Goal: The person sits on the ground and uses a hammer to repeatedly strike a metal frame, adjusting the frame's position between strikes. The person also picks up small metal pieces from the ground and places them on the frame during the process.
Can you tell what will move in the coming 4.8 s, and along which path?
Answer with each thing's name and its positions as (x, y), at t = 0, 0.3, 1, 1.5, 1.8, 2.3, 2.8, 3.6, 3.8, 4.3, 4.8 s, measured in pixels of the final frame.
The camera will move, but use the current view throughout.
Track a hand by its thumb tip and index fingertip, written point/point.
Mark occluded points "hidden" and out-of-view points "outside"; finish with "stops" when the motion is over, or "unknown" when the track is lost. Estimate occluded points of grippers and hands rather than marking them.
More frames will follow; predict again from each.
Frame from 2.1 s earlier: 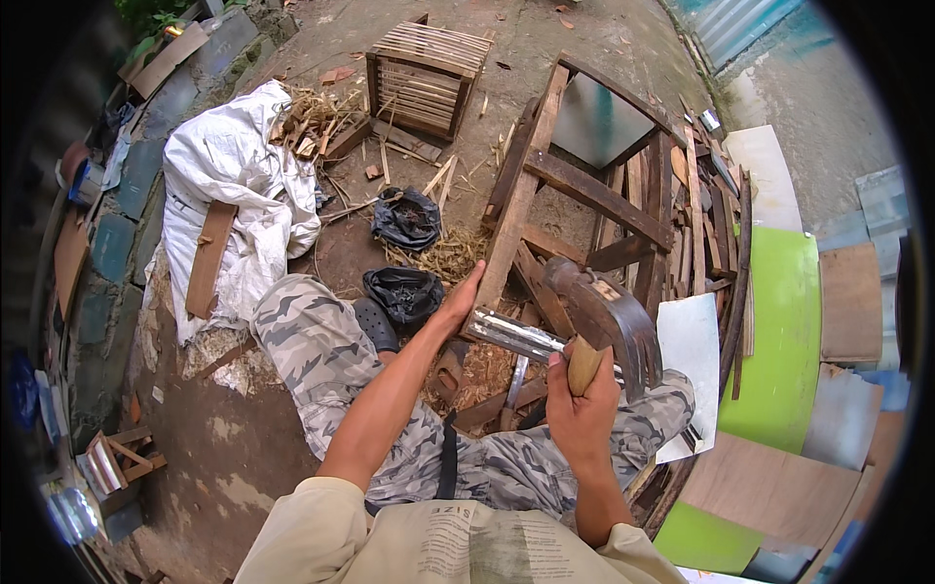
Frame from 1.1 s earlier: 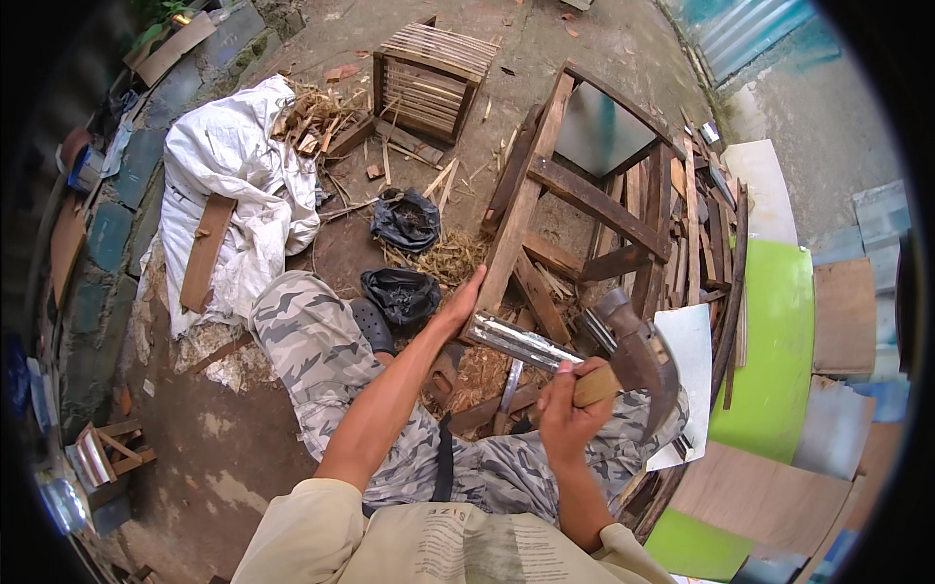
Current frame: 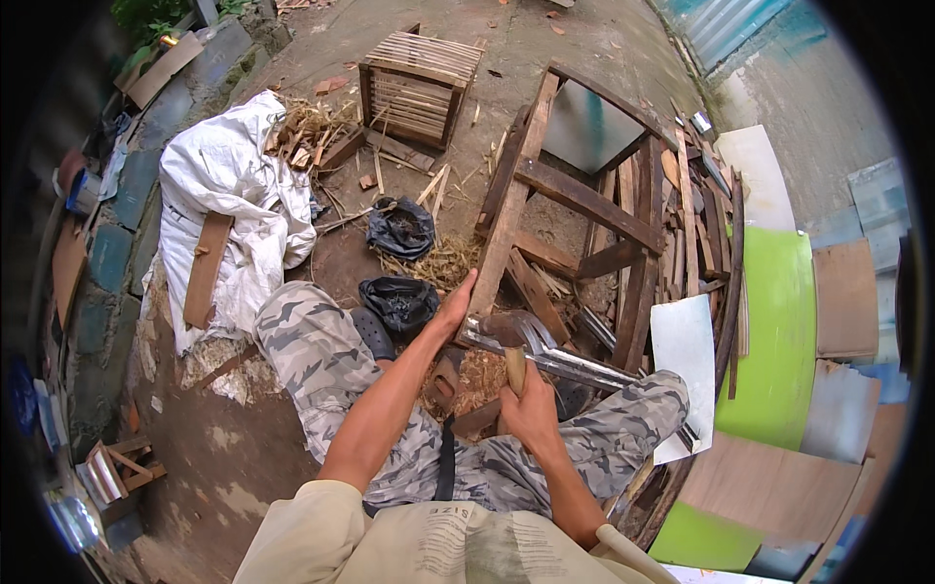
claw hammer with wooden handle: (516, 350) (614, 382) (558, 343) (607, 347) (535, 344) (535, 349) (585, 355) (547, 345) (501, 349) (546, 374) (490, 352)
left hand: (477, 272)/(493, 290) (484, 268)/(498, 289) (467, 268)/(483, 287) (474, 271)/(491, 292) (476, 268)/(497, 289) (470, 265)/(494, 284) (475, 271)/(496, 289) (472, 270)/(492, 290) (468, 266)/(493, 286) (451, 274)/(465, 289) (434, 275)/(458, 280)
right hand: (506, 386)/(517, 370) (558, 370)/(572, 359) (533, 369)/(544, 362) (558, 367)/(564, 366) (519, 376)/(530, 367) (513, 377)/(520, 370) (535, 374)/(545, 373) (519, 374)/(531, 353) (501, 375)/(512, 351) (528, 400)/(540, 389) (482, 381)/(498, 370)

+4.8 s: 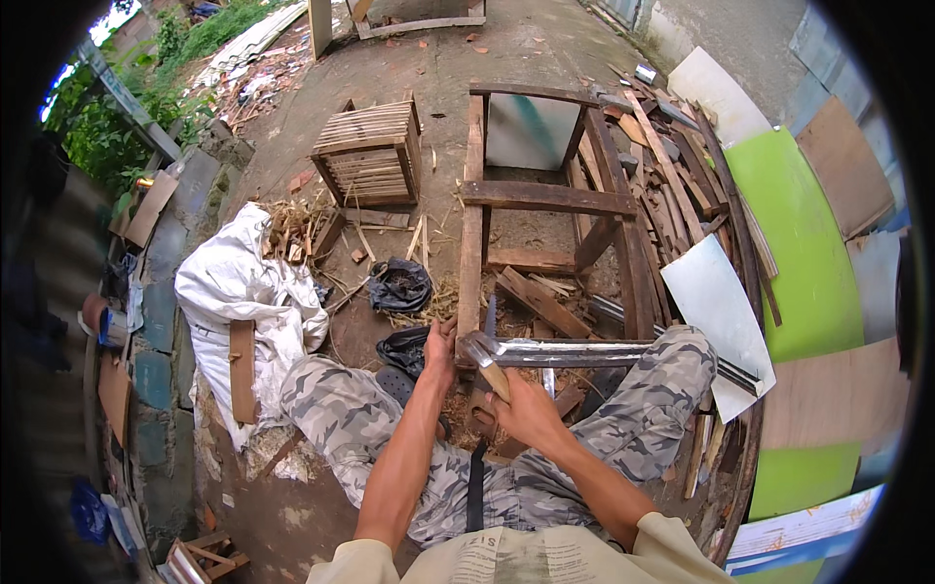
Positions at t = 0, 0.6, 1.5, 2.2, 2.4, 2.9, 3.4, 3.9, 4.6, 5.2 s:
claw hammer with wooden handle: (491, 369) (519, 367) (599, 319) (667, 373) (661, 371) (674, 374) (674, 377) (675, 357) (590, 341) (681, 352)
wooden stool frame: (545, 200) (544, 200) (559, 202) (564, 208) (559, 206) (552, 206) stops
shiny metal rail: (555, 353) (557, 353) (560, 352) (556, 360) (553, 360) (550, 370) (550, 371) (548, 381) (556, 371) (553, 363)
left hand: (434, 318)/(460, 316) (432, 313)/(460, 315) (549, 373)/(534, 326) (569, 385)/(540, 352) (562, 386)/(543, 346) (559, 384)/(556, 351) (559, 388)/(555, 351) (556, 346)/(544, 316) (448, 373)/(446, 368) (480, 379)/(459, 357)
right hand: (490, 398)/(504, 383) (510, 399)/(523, 378) (591, 341)/(605, 329) (654, 364)/(654, 369) (646, 365)/(647, 369) (656, 368)/(660, 370) (655, 374)/(660, 376) (656, 362)/(666, 358) (578, 359)/(589, 338) (660, 347)/(670, 359)

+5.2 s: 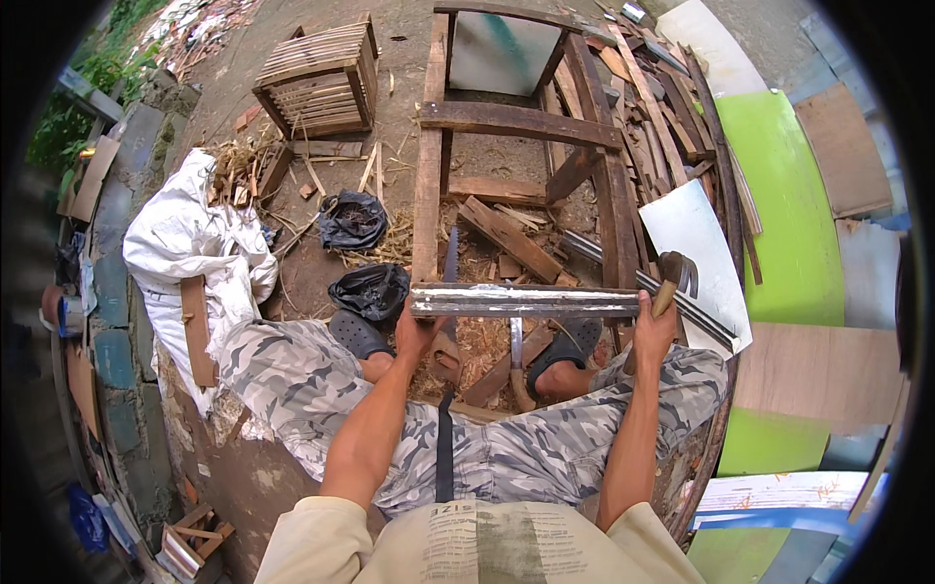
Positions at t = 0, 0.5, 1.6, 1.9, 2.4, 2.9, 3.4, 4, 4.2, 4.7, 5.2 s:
claw hammer with wooden handle: (665, 296) (651, 302) (596, 306) (593, 310) (587, 303) (578, 307) (563, 300) (575, 297) (574, 301) (567, 302) (566, 305)
wooden stool frame: (520, 131) (530, 131) (494, 123) (500, 123) (504, 117) (498, 117) (489, 117) (488, 118) (492, 118) (488, 120) (483, 122)
shiny metal rail: (526, 301) (529, 299) (468, 290) (469, 289) (464, 277) (457, 281) (434, 283) (441, 283) (442, 282) (433, 287) (431, 295)
short dark wooden block: hidden hidden hidden (375, 299) (440, 324) (511, 326) (515, 330) (525, 325) (527, 328) (516, 336) (516, 347)
left hand: (446, 318)/(423, 295) (400, 255)/(429, 267) (328, 279)/(365, 263) (394, 292)/(364, 281) (451, 338)/(433, 306) (521, 343)/(505, 309) (530, 337)/(512, 320) (534, 334)/(530, 309) (534, 338)/(533, 311) (527, 340)/(523, 311) (525, 344)/(520, 316)
right hand: (643, 289)/(653, 302) (645, 283)/(634, 291) (586, 279)/(578, 291) (587, 275)/(570, 287) (582, 265)/(562, 271) (575, 265)/(555, 271) (553, 275)/(542, 289) (566, 277)/(552, 286) (565, 279)/(555, 289) (555, 285)/(544, 300) (552, 291)/(545, 306)

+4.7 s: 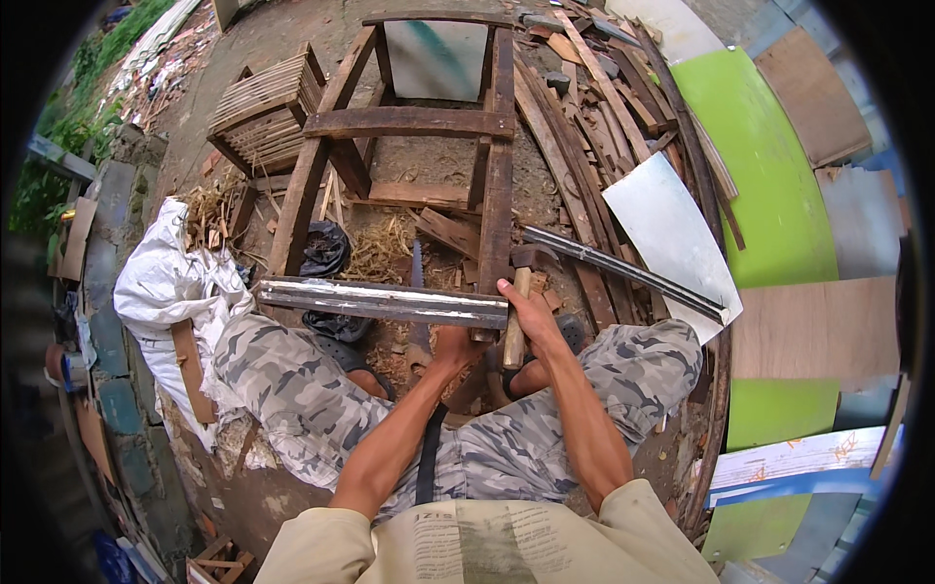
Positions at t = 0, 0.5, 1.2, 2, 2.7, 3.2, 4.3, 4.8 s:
claw hammer with wooden handle: (520, 295) (519, 298) (524, 298) (519, 302) (498, 265) (385, 270) (405, 261) (568, 285)
wooden stool frame: (409, 130) (406, 133) (407, 132) (409, 136) (378, 149) (366, 151) (385, 139) (407, 132)
left hand: (492, 338)/(483, 311) (490, 343)/(481, 316) (503, 342)/(485, 312) (501, 336)/(489, 317) (486, 339)/(478, 314) (345, 324)/(344, 325) (342, 317)/(347, 319) (419, 331)/(414, 333)
right hand: (502, 280)/(497, 297) (500, 287)/(499, 303) (509, 280)/(503, 293) (500, 293)/(500, 305) (473, 287)/(490, 275) (363, 292)/(381, 287) (383, 269)/(391, 278) (541, 281)/(546, 281)

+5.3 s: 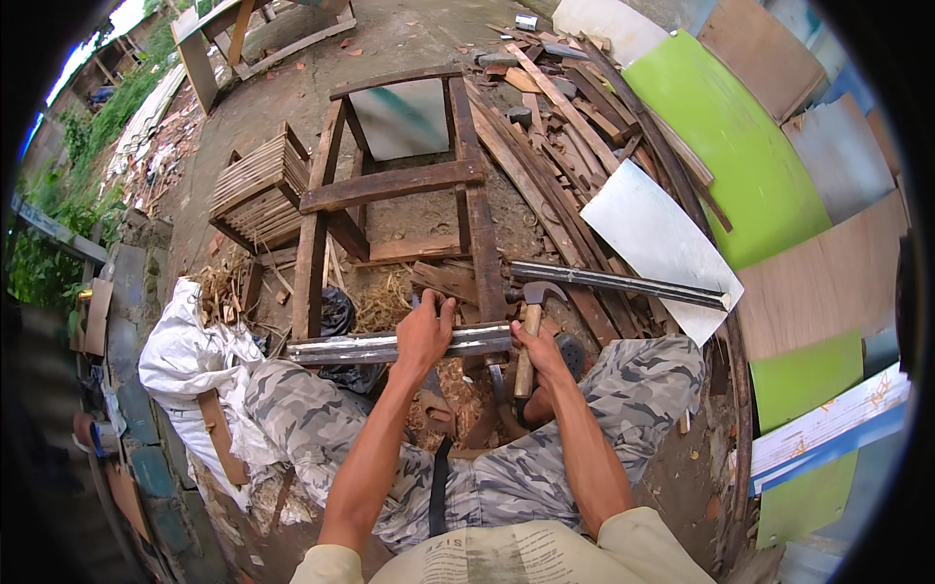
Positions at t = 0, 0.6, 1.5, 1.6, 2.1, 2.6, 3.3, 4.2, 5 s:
claw hammer with wooden handle: (530, 328) (517, 335) (510, 334) (510, 335) (510, 332) (507, 335) (545, 319) (519, 366) (527, 369)
wooden stool frame: (394, 191) (391, 192) (381, 197) (380, 196) (382, 195) (381, 195) stops
shiny metal rail: (400, 346) (394, 350) (381, 354) stops
small metal nail: hidden hidden hidden hidden (467, 325) (473, 341) (475, 344) stops
left hand: (453, 299)/(439, 302) (448, 313)/(432, 310) (434, 314)/(422, 315) (435, 311)/(422, 313) (464, 332)/(457, 330) (470, 348)/(466, 338) (472, 351)/(468, 340) (473, 356)/(473, 346) (473, 356)/(474, 345)
right hand: (514, 320)/(509, 330) (503, 328)/(495, 339) (493, 328)/(493, 344) (491, 331)/(493, 345) (484, 332)/(489, 345) (482, 333)/(487, 348) (522, 328)/(530, 333) (506, 391)/(518, 380) (508, 395)/(522, 388)

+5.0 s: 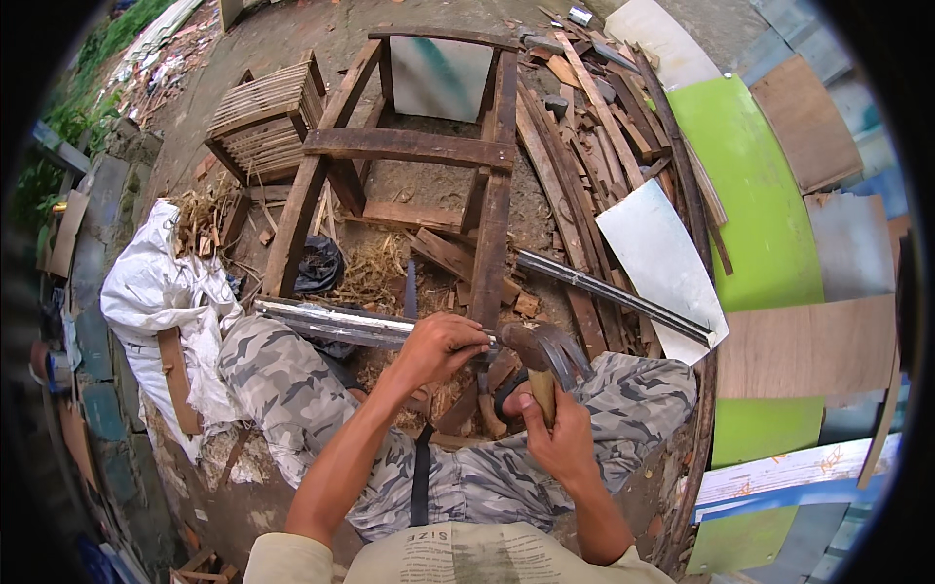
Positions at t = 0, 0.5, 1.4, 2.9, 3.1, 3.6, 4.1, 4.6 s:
claw hammer with wooden handle: (542, 377) (529, 380) (534, 384) (560, 401) (520, 386) (536, 388) (549, 395) (579, 406)
left hand: (481, 350)/(484, 339) (481, 351)/(485, 339) (480, 352)/(486, 339) (440, 308)/(408, 326) stops
right hand: (520, 402)/(531, 395) (511, 401)/(525, 406) (514, 404)/(528, 405) (524, 417)/(531, 404) (509, 402)/(517, 391) (514, 406)/(524, 394) (517, 414)/(527, 405) (539, 419)/(550, 410)

